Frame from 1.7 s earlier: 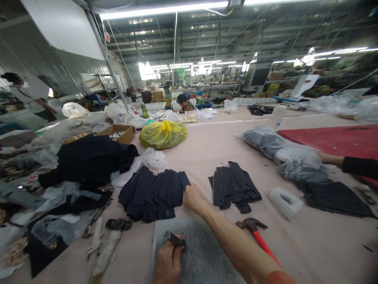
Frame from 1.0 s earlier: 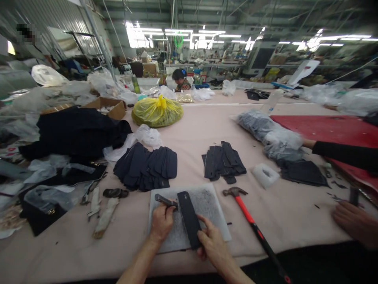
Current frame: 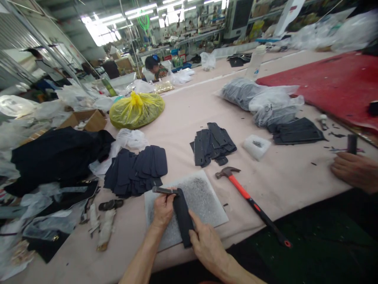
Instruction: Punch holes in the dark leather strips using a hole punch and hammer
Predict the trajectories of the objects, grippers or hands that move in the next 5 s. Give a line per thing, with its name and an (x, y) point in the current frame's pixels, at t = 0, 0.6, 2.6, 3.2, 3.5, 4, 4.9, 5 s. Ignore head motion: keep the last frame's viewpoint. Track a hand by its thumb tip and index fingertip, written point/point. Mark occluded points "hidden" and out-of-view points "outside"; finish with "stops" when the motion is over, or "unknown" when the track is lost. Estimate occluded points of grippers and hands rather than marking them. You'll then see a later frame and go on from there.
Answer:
metal hole punch: (165, 191) (168, 193) (176, 188) (175, 189) (174, 189) (160, 185) (164, 193) (164, 193)
red-handled claw hammer: (248, 197) (248, 197) hidden (225, 180) (234, 191) stops
dark leather strip: (184, 218) (184, 218) (183, 221) (183, 221) (183, 221) (182, 219) (176, 188) (176, 188)

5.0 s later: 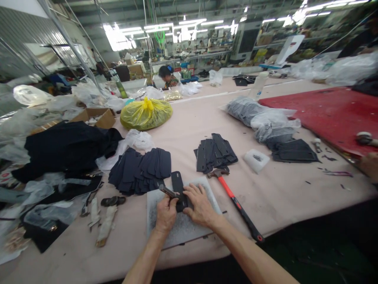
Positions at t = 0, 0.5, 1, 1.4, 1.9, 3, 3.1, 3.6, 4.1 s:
metal hole punch: (168, 192) (170, 198) (173, 198) (178, 198) (181, 196) (183, 195) (182, 197) (181, 196) (179, 197)
red-handled claw hammer: (233, 198) (233, 198) (233, 198) (233, 198) (234, 208) (289, 139) (227, 190) (239, 201) (241, 206)
left hand: (175, 198)/(179, 195) (177, 201)/(180, 198) (179, 202)/(182, 197) (180, 203)/(184, 198) stops
right hand: (186, 210)/(183, 194) (186, 209)/(185, 192) (187, 209)/(185, 191) (214, 198)/(213, 187) (228, 205)/(230, 210) (246, 182)/(241, 192) (230, 198)/(234, 206) (239, 201)/(240, 209) (188, 208)/(182, 197)

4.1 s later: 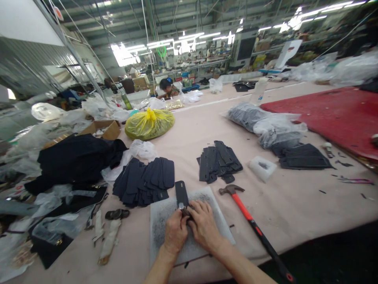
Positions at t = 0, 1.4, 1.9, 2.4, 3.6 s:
metal hole punch: (183, 209) (173, 208) (173, 210) (172, 211) (149, 219)
dark leather strip: (182, 199) (182, 201) (183, 203) (183, 203) (182, 225)
left hand: (184, 216)/(188, 213) (176, 216)/(180, 213) (176, 217)/(180, 212) (177, 217)/(180, 211) (159, 222)/(163, 221)
right hand: (192, 222)/(185, 210) (190, 228)/(188, 230) outside unknown

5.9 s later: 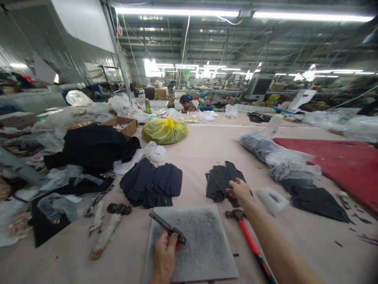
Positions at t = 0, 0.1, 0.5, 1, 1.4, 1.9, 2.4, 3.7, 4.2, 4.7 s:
metal hole punch: (168, 227) (169, 228) (172, 231) (171, 230) (156, 234) (173, 205) (181, 210) outside outside outside
dark leather strip: hidden hidden (177, 181) (181, 183) (191, 244) (193, 248) (193, 248) (188, 234) (185, 227) (185, 227)
left hand: (177, 232)/(180, 232) (178, 234)/(181, 235) (178, 236)/(182, 235) (179, 235)/(182, 235) (170, 236)/(171, 235) (181, 212)/(181, 213) (189, 215)/(191, 213) (27, 252)/(27, 258) outside outside
right hand: (227, 179)/(229, 177) (218, 180)/(220, 177) (175, 184)/(182, 181) (181, 180)/(182, 183) (200, 231)/(192, 230) (203, 247)/(195, 227) (196, 250)/(196, 226) (185, 228)/(183, 227) unknown

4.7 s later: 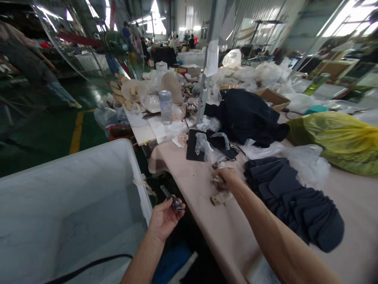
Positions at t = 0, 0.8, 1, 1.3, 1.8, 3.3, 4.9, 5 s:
metal hole punch: (171, 198) (182, 210) (185, 210) (187, 213) (186, 213) (186, 217) hidden (180, 214)
cloth-wrapped awl: hidden (226, 234) (229, 234) (227, 236) (230, 234) (230, 222) (231, 228) (233, 229)
left hand: (174, 200)/(174, 197) (185, 209)/(185, 207) (188, 210)/(189, 208) (192, 212)/(193, 210) (191, 214)/(190, 210) (186, 210)/(196, 217) unknown

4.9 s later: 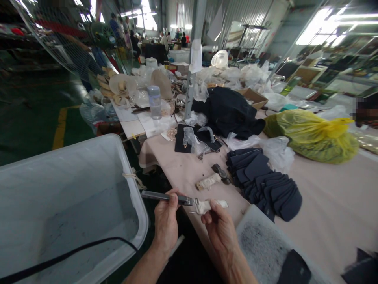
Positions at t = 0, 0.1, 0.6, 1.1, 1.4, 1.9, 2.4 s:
metal hole punch: hidden (165, 194) (172, 200) (175, 201) stops
cloth-wrapped awl: (210, 206) (212, 206) (219, 214) (217, 227) (210, 229) stops
right hand: (213, 200)/(213, 207) (215, 200)/(215, 207) (221, 209)/(216, 210) (207, 228)/(204, 221) (202, 229)/(199, 223) stops

